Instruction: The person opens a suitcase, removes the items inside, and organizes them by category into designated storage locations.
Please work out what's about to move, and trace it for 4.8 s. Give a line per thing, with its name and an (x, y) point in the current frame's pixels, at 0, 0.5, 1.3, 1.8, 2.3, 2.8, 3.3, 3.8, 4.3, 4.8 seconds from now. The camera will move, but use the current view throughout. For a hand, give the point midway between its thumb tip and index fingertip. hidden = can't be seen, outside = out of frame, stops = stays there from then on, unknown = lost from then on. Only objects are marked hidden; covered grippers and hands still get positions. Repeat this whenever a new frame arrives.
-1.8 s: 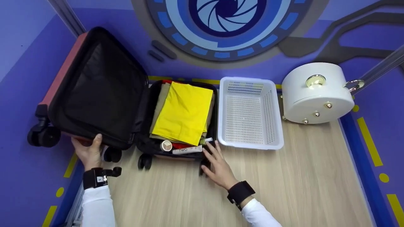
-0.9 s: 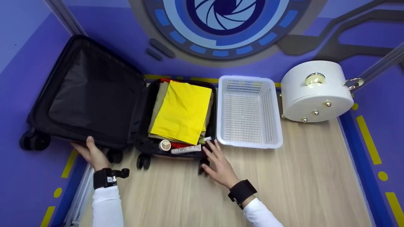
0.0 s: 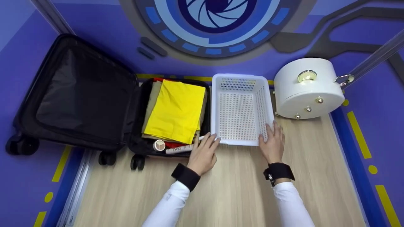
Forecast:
white plastic basket: (242, 110) (241, 116) (243, 125) (239, 126) stops
left hand: (218, 148) (220, 154) (209, 149) (168, 109) (161, 113) (165, 119) (163, 113) (170, 110) (172, 110) (176, 106)
right hand: (265, 132) (269, 141) (262, 137) (213, 113) (197, 117) (194, 118) (197, 114) (195, 110) (191, 112) (199, 106)

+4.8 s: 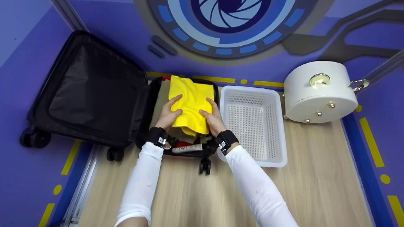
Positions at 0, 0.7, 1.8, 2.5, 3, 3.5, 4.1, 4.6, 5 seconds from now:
folded yellow garment: (191, 105) (238, 104) (248, 130) (242, 132) stops
folded khaki garment: (164, 98) (164, 98) (164, 98) (164, 98) (164, 98) (181, 111) (183, 110) (184, 107) (189, 98)
left hand: (184, 105) (226, 112) (242, 141) (200, 108) (168, 109) (162, 117) (169, 112) (164, 101) (168, 97)
right hand: (206, 106) (255, 104) (266, 131) (244, 108) (208, 114) (201, 120) (198, 123) (203, 118) (212, 110)

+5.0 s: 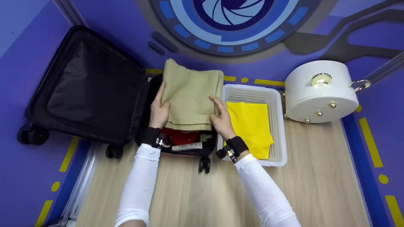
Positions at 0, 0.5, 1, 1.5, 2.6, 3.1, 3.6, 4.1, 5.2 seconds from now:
folded khaki garment: (191, 96) (222, 98) (249, 114) (250, 126) (251, 126) (251, 126) stops
folded red garment: (182, 136) (182, 136) (182, 136) (182, 136) (182, 136) (182, 136) (182, 136) (184, 107) (186, 110)
left hand: (169, 94) (204, 107) (232, 120) (240, 130) (243, 146) (243, 142) (208, 105) (167, 113) (176, 107)
right hand: (213, 109) (246, 110) (268, 123) (271, 131) (259, 150) (257, 144) (228, 119) (202, 117) (200, 116)

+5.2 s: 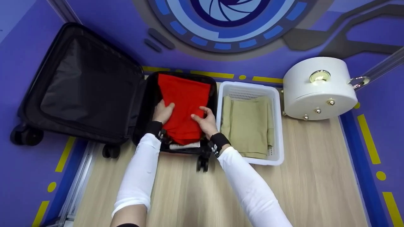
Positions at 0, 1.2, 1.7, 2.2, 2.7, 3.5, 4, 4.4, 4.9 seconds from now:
folded red garment: (184, 108) (209, 108) (244, 122) (251, 122) (251, 122) (253, 121) (254, 121) (262, 111) (262, 111)
left hand: (174, 105) (196, 114) (229, 126) (236, 125) (236, 129) (239, 149) (240, 148) (223, 148) (218, 153)
right hand: (198, 114) (232, 108) (264, 122) (269, 125) (269, 127) (254, 150) (254, 149) (240, 159) (236, 155)

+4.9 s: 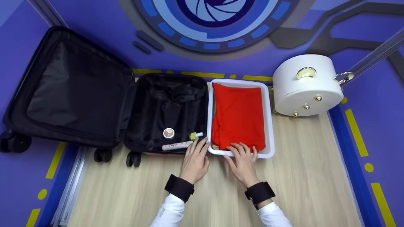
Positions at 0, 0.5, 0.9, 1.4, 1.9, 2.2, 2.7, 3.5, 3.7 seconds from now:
white plastic basket: (240, 118) (240, 107) stops
round white cosmetics organizer with gold knobs: (307, 86) (307, 86) (307, 86) (307, 86) (307, 86) (304, 86) (305, 87) (311, 100) (313, 107)
right hand: (228, 154) (228, 142) (232, 138) (294, 91) (336, 72) (339, 74) (337, 78) (349, 94) (350, 102)

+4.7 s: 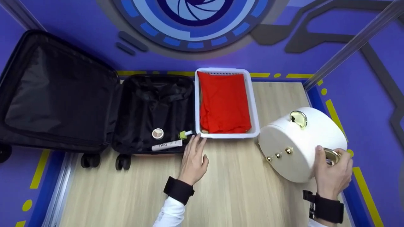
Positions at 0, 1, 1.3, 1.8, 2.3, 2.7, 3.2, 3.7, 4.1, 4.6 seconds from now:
round white cosmetics organizer with gold knobs: (302, 144) (300, 151) stops
left hand: (208, 150) (247, 150) (269, 150) (288, 157) (286, 158) (276, 162) (265, 167) (265, 168) (251, 156) (205, 121)
right hand: (329, 152) (321, 148) (311, 142) stops

